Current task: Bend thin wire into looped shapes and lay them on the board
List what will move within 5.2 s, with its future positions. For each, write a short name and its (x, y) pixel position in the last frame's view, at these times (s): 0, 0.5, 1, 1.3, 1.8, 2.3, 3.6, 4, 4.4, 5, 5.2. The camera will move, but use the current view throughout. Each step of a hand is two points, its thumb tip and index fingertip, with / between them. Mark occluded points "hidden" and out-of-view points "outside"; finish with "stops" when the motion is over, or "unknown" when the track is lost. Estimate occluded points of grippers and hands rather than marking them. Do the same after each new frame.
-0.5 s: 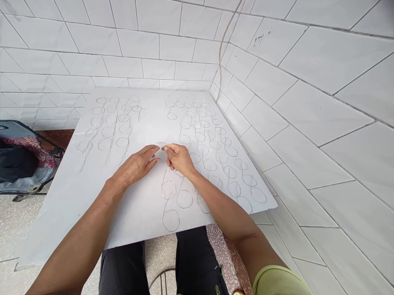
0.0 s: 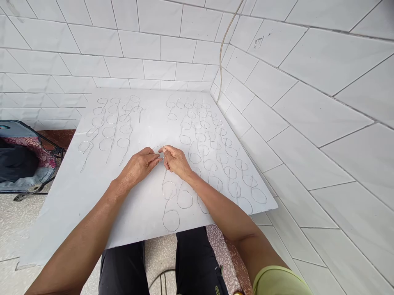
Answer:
thin wire loop with tail: (161, 155) (161, 154) (156, 148) (163, 154) (167, 154) (168, 159) (163, 145) (153, 117) (139, 118) (158, 115) (180, 113)
left hand: (160, 160)/(161, 161) (160, 160)/(161, 163) (156, 150)/(153, 145) (163, 156)/(162, 164) (168, 167)/(172, 168) (168, 173)/(161, 181) (153, 153)/(160, 163) (157, 154)/(157, 166) (158, 155)/(156, 168) stops
right hand: (164, 149)/(158, 154) (164, 149)/(158, 154) (165, 145)/(161, 152) (169, 141)/(164, 147) (170, 141)/(164, 146) (168, 144)/(163, 150) (171, 127)/(168, 135) (156, 110)/(157, 116) (139, 115)/(139, 118) (158, 114)/(160, 116) (176, 111)/(178, 111)

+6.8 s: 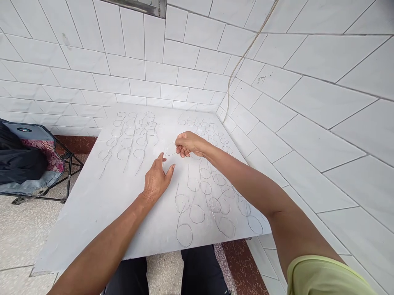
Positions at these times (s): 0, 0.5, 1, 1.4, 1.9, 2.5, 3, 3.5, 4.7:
thin wire loop with tail: (174, 151) (168, 150) (164, 150) (159, 145) stops
thin wire loop with tail: (193, 183) (193, 183) (193, 183) (193, 183) (193, 183) (193, 183) (193, 183) (192, 179) (164, 166)
left hand: (172, 166)/(165, 154) (168, 162)/(171, 164) (167, 165)/(165, 176) (168, 170)/(163, 180) (168, 171)/(163, 180) (168, 171)/(163, 179) (167, 170)/(163, 178) (167, 170)/(163, 179) (181, 177)/(179, 175)
right hand: (174, 147)/(178, 145) (169, 142)/(172, 145) (166, 146)/(166, 148) (162, 143)/(163, 143) (162, 140)/(162, 142) (160, 138)/(162, 142) (193, 157)/(191, 159) (198, 169)/(195, 176) (166, 168)/(167, 164)

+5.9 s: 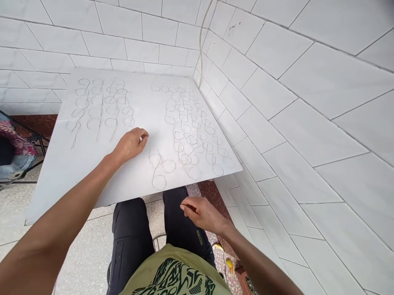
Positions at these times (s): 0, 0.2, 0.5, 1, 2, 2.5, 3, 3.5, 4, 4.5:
thin wire loop with tail: (155, 159) (154, 161) (150, 160) (123, 152) (154, 220) (154, 221) (154, 215) (151, 214) (143, 222) (139, 219)
left hand: (146, 139)/(148, 140) (146, 162)/(152, 160) (143, 166)/(145, 169) (121, 155)/(124, 154) (162, 218)/(155, 218) (157, 220)/(161, 211) (154, 216)/(156, 203) (155, 219)/(155, 211) (134, 216)/(144, 212) (134, 218)/(138, 208)
right hand: (184, 208)/(186, 215) (178, 217)/(181, 226) (174, 211)/(175, 219) (175, 203)/(173, 209) (163, 210)/(155, 200) (162, 216)/(154, 210) (166, 207)/(155, 205) (154, 204)/(155, 204) (151, 218)/(146, 217) (149, 219)/(138, 212)

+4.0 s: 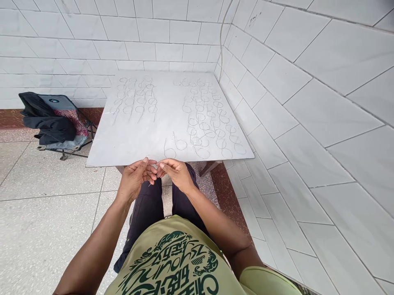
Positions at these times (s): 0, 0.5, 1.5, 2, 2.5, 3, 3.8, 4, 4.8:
thin wire loop with tail: (155, 167) (153, 167) (151, 170) (151, 169) (151, 167) (149, 167) (110, 122) (112, 122) (116, 119)
left hand: (149, 160)/(156, 164) (149, 163)/(153, 162) (145, 157)/(150, 158) (142, 157)/(149, 158) (142, 156)/(148, 156) (141, 160)/(142, 157) (107, 123)/(108, 127) (109, 121)/(109, 124) (115, 119)/(115, 119)
right hand: (160, 164)/(157, 167) (159, 168)/(152, 165) (155, 175)/(151, 178) (154, 174)/(151, 180) (153, 170)/(151, 177) (157, 167)/(153, 173) (170, 178)/(169, 185) stops

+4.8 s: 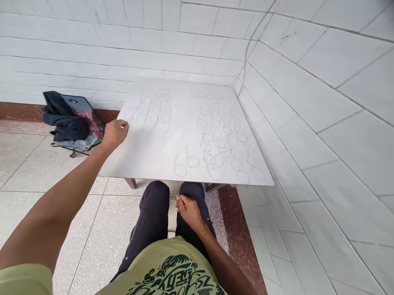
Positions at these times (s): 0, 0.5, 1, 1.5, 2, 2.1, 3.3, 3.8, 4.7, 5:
thin wire loop with tail: (180, 168) (177, 170) (174, 169) (163, 181) (158, 156) (154, 152) (153, 120) stops
thin wire loop with tail: (192, 161) (192, 161) (192, 161) (192, 161) (192, 161) (192, 161) hidden (192, 164) (183, 161) (175, 160)
left hand: (130, 127)/(130, 127) (176, 184)/(184, 179) (169, 176)/(174, 173) (165, 172)/(161, 176) (129, 158)/(130, 161) (125, 159)/(126, 160) (124, 161)/(125, 162) (125, 160)/(126, 162) (170, 168)/(173, 168) (165, 171)/(170, 174)
right hand: (178, 198)/(176, 206) (177, 201)/(177, 209) (184, 199)/(179, 204) (165, 190)/(164, 187) (159, 157)/(159, 162) (155, 149)/(156, 155) (172, 137)/(171, 141) (188, 186)/(187, 174) (190, 161)/(185, 161) (183, 158)/(178, 157)

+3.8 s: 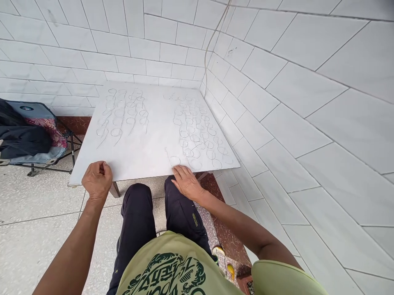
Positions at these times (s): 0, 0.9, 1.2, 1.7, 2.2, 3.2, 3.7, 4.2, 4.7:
thin wire loop with tail: (174, 160) (165, 157) (158, 157) (154, 158) (149, 152) (136, 134) (135, 134) stops
left hand: (106, 165)/(107, 167) (153, 163)/(156, 164) (149, 167)/(154, 170) (150, 169)/(154, 167) (150, 172)/(154, 169) (135, 145)/(130, 142) (135, 142)/(130, 145) stops
right hand: (173, 180)/(170, 170) (171, 155)/(166, 156) (164, 153)/(160, 153) (155, 148)/(157, 154) (151, 147)/(151, 151) (158, 157)/(155, 161) (158, 157)/(155, 161) (164, 159)/(161, 161) (193, 174)/(192, 164)

